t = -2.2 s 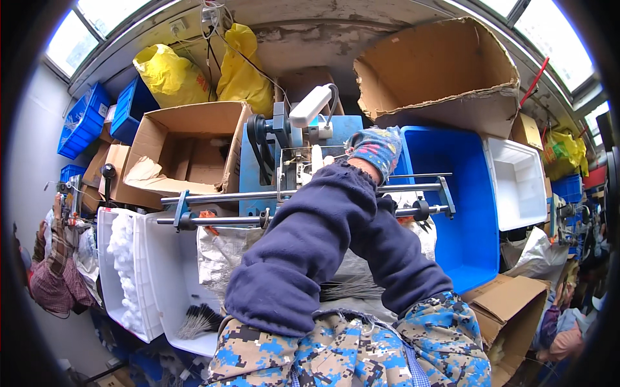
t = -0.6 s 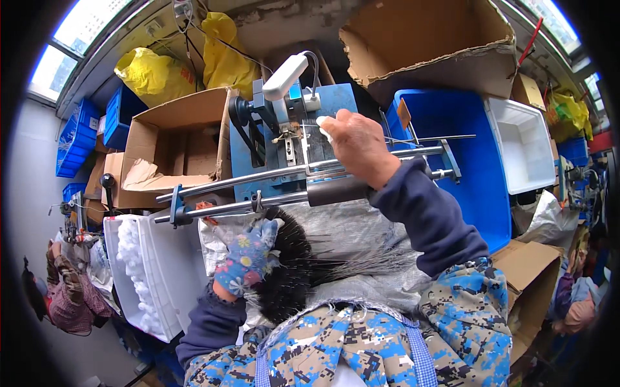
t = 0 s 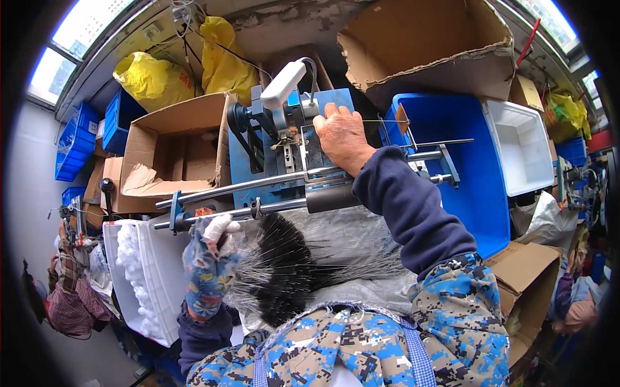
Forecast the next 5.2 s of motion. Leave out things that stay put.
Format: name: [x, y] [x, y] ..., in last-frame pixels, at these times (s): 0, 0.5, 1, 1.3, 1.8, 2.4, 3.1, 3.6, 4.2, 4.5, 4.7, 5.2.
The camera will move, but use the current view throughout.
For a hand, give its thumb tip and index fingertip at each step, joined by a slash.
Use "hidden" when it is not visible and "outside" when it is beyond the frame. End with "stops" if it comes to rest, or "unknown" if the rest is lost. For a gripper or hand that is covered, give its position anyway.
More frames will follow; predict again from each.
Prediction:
sliding machine carriage with dark grip: [333, 198] [333, 198] [333, 198] [333, 198] [333, 198] [333, 198] [338, 197] [299, 204] [337, 195] stops
thin wire-stem brush: [334, 123] [335, 123] [334, 123] [334, 123] [334, 123] [334, 122] [341, 119] [314, 124] [371, 114] hidden hidden hidden
thin wire-stem brush: hidden [224, 258] [241, 263] [246, 263] [249, 264] [251, 263] [249, 261] [256, 264] [252, 254] [244, 252] [273, 226] [344, 124]
left hand: [228, 240]/[221, 216] [206, 245]/[177, 218] [226, 245]/[202, 218] [233, 245]/[210, 217] [238, 246]/[216, 217] [241, 244]/[220, 216] [240, 241]/[218, 211] [244, 244]/[225, 214] [231, 231]/[211, 205] [228, 243]/[206, 215] [250, 254]/[235, 227] [242, 265]/[241, 245]
right hand: [324, 133]/[323, 128] [324, 132]/[322, 128] [324, 131]/[323, 128] [323, 130]/[322, 128] [323, 131]/[321, 128] [323, 131]/[321, 128] [332, 160]/[341, 132] [289, 160]/[302, 134] [360, 126]/[358, 123] [323, 243]/[313, 214] [300, 234]/[284, 219] [328, 130]/[326, 128]

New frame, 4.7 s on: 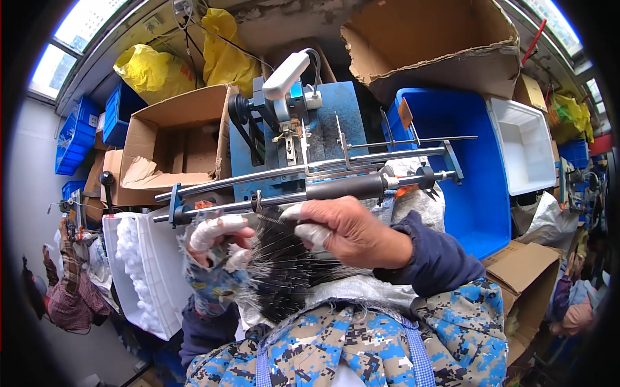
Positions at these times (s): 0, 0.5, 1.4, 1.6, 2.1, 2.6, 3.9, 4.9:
sliding machine carriage with dark grip: [344, 187] [344, 187] [344, 187] [344, 187] [330, 193] stops
thin wire-stem brush: [274, 221] [348, 117] [335, 113] [338, 113] [335, 114] [344, 113] hidden hidden
thin wire-stem brush: hidden hidden [227, 250] [242, 252] [246, 249] [239, 247] [337, 114] [337, 112]
left hand: [250, 248]/[235, 221] [242, 259]/[240, 238] [206, 234]/[170, 202] [221, 235]/[187, 202] [227, 231]/[198, 198] [219, 228]/[201, 202] [267, 244]/[275, 219] [237, 232]/[211, 201]
right hand: [302, 229]/[285, 213] [331, 123]/[329, 121] [321, 123]/[319, 120] [326, 126]/[326, 112] [316, 150]/[330, 120] [333, 150]/[342, 129] [325, 124]/[322, 120] [320, 124]/[317, 121]

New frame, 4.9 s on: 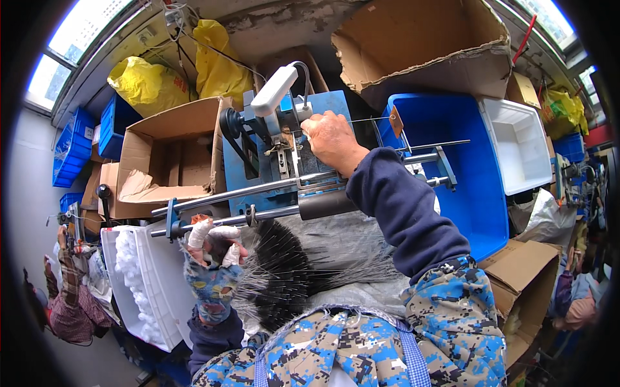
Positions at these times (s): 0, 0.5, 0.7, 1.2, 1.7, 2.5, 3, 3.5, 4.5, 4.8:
thin wire-stem brush: [242, 260] [248, 262] [250, 262] [238, 265] [209, 256] [333, 123] [328, 126] [327, 125] [325, 124] [335, 125]
thin wire-stem brush: hidden hidden hidden hidden hidden hidden hidden hidden [226, 265] [220, 279]
left hand: [233, 246]/[206, 217] [236, 244]/[208, 215] [238, 246]/[211, 215] [222, 248]/[194, 220] [187, 241]/[161, 221] unknown
right hand: [312, 135]/[308, 133] [322, 161]/[332, 131] [309, 161]/[321, 128] [323, 163]/[331, 138] [369, 193]/[369, 188] [321, 132]/[315, 128] [316, 132]/[312, 130] [314, 135]/[311, 132] [310, 134]/[306, 132] [323, 148]/[329, 123]

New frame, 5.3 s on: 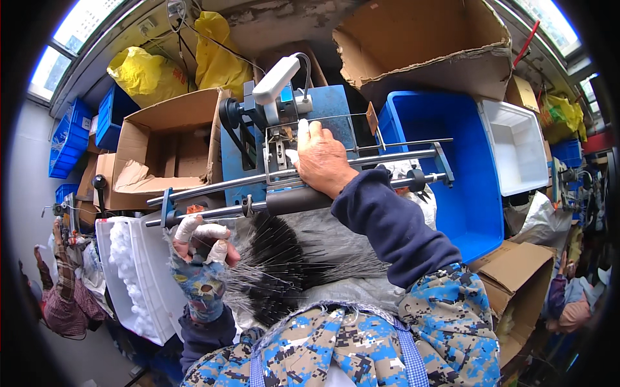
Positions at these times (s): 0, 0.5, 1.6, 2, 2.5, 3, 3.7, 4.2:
sliding machine carriage with dark grip: [300, 200] [333, 195] [324, 197] [324, 197] [324, 197] [330, 196] [289, 203] [329, 197]
thin wire-stem brush: [312, 120] [339, 116] hidden hidden hidden hidden hidden hidden
thin wire-stem brush: [238, 264] [233, 256] [329, 118] [326, 120] [326, 120] [334, 118] [306, 121] [375, 127]
left hand: [222, 242]/[194, 211] [213, 235]/[198, 207] [254, 249]/[260, 222] [242, 239]/[246, 214] [216, 243]/[177, 208] [221, 240]/[191, 208] [242, 238]/[216, 203] [209, 247]/[179, 215]
right hand: [290, 154]/[305, 123] [338, 133]/[342, 120] [317, 127]/[314, 123] [313, 129]/[312, 125] [312, 128]/[310, 125] [319, 142]/[328, 115] [284, 158]/[296, 127] [364, 131]/[360, 132]

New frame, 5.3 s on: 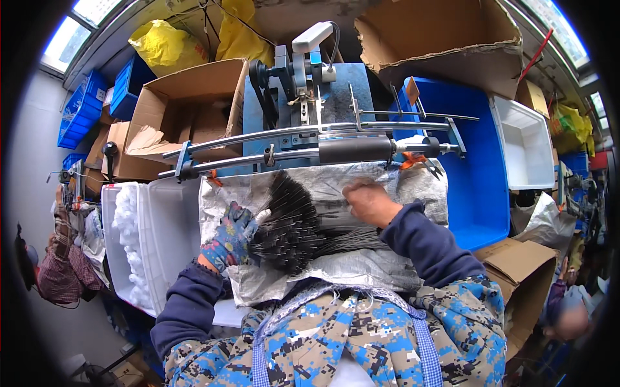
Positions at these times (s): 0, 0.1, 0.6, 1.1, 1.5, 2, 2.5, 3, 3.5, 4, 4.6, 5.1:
sliding machine carriage with dark grip: [355, 150] [355, 150] [355, 150] [355, 150] [355, 150] [355, 150] [355, 150] [355, 150] [355, 150] [355, 150] [349, 150] [327, 156]
bundle of black wire-stem brushes: [294, 229] [293, 232] [278, 230] [279, 225] stops
thin wire-stem brush: hidden hidden hidden [342, 173] [356, 91] [354, 92] [353, 94] [355, 92] [354, 93] [353, 94] [358, 89] [347, 88]
thin wire-stem brush: hidden hidden hidden hidden hidden hidden hidden [245, 221] [266, 220] [268, 221] [263, 225] [268, 222]
left hand: [254, 257]/[260, 212] [256, 258]/[254, 224] [248, 270]/[231, 224] [262, 258]/[255, 233] [252, 249]/[251, 237] [245, 232]/[245, 225] [244, 208]/[246, 208] [184, 177]/[193, 164] [225, 179]/[233, 171] [231, 179]/[239, 172] [222, 186]/[229, 177] [228, 178]/[237, 170]
right hand: [350, 207]/[351, 197] [349, 216]/[350, 203] [360, 241]/[357, 235] [360, 180]/[341, 167] [343, 94]/[341, 90] [342, 98]/[341, 95] [339, 99]/[338, 95] [340, 99]/[339, 94] [340, 97]/[339, 95] [340, 98]/[338, 96] [344, 103]/[348, 86] [321, 117]/[335, 92]

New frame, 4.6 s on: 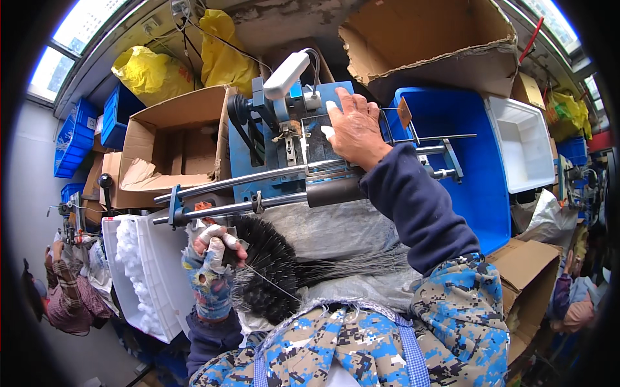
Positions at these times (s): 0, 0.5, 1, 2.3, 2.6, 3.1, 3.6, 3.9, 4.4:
sliding machine carriage with dark grip: [337, 191] [317, 195] [343, 191] [331, 194] [331, 194] [338, 192] [304, 199] [318, 196] [342, 190]
thin wire-stem brush: [259, 274] [263, 273] [256, 270] [339, 115] [335, 116] [341, 114] [317, 117] [325, 115] hidden
thin wire-stem brush: hidden hidden hidden hidden hidden [205, 276] [240, 273] [241, 270] [230, 274]
left hand: [213, 241]/[219, 230] [218, 235]/[226, 224] [210, 231]/[212, 217] [248, 251]/[246, 228] [245, 250]/[248, 230] [170, 255]/[148, 231] [189, 244]/[164, 217] [194, 240]/[178, 218] [159, 243]/[152, 225]
right hand: [330, 131]/[333, 112] [307, 149]/[320, 120] [348, 135]/[350, 112] [323, 125]/[321, 122] [319, 124]/[317, 123] [328, 147]/[336, 118] [295, 151]/[308, 119] [315, 150]/[323, 128] [372, 151]/[371, 153]

